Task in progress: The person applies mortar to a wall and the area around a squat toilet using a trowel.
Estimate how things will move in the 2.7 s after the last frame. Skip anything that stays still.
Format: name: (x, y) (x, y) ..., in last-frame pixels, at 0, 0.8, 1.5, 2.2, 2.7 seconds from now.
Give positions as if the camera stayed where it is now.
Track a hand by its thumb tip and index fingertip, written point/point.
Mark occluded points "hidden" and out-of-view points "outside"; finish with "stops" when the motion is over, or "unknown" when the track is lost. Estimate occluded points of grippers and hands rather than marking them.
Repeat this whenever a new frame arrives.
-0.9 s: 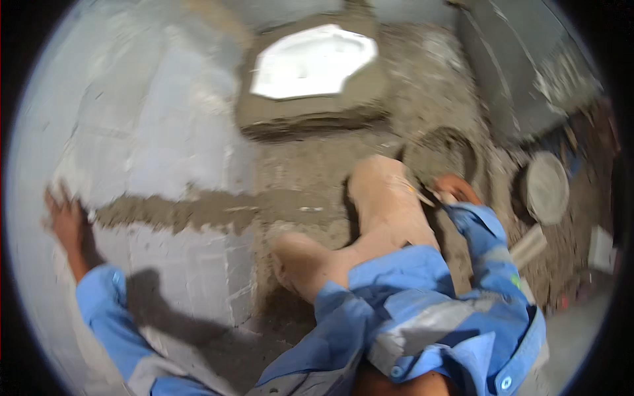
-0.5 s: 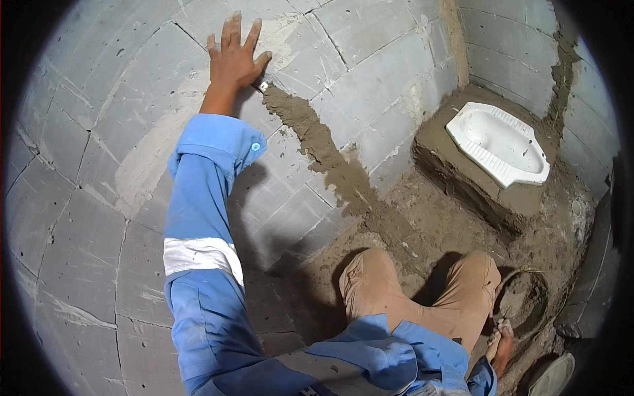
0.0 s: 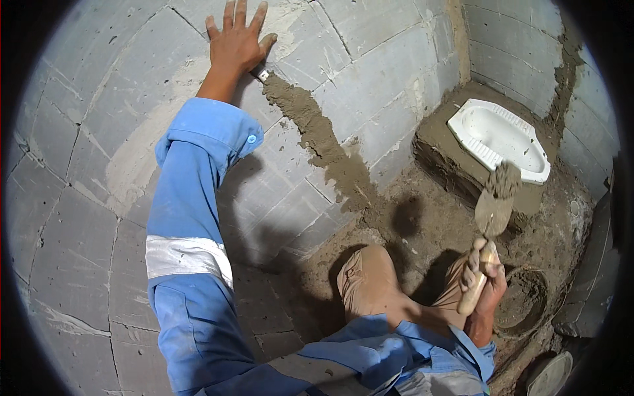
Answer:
metal trowel with wooden handle: (490, 226) (313, 198) (303, 110) (312, 117) (337, 153)
right hand: (501, 259)/(482, 241) (328, 241)/(334, 230) (316, 134)/(322, 139) (337, 116)/(347, 113) (356, 158)/(362, 157)

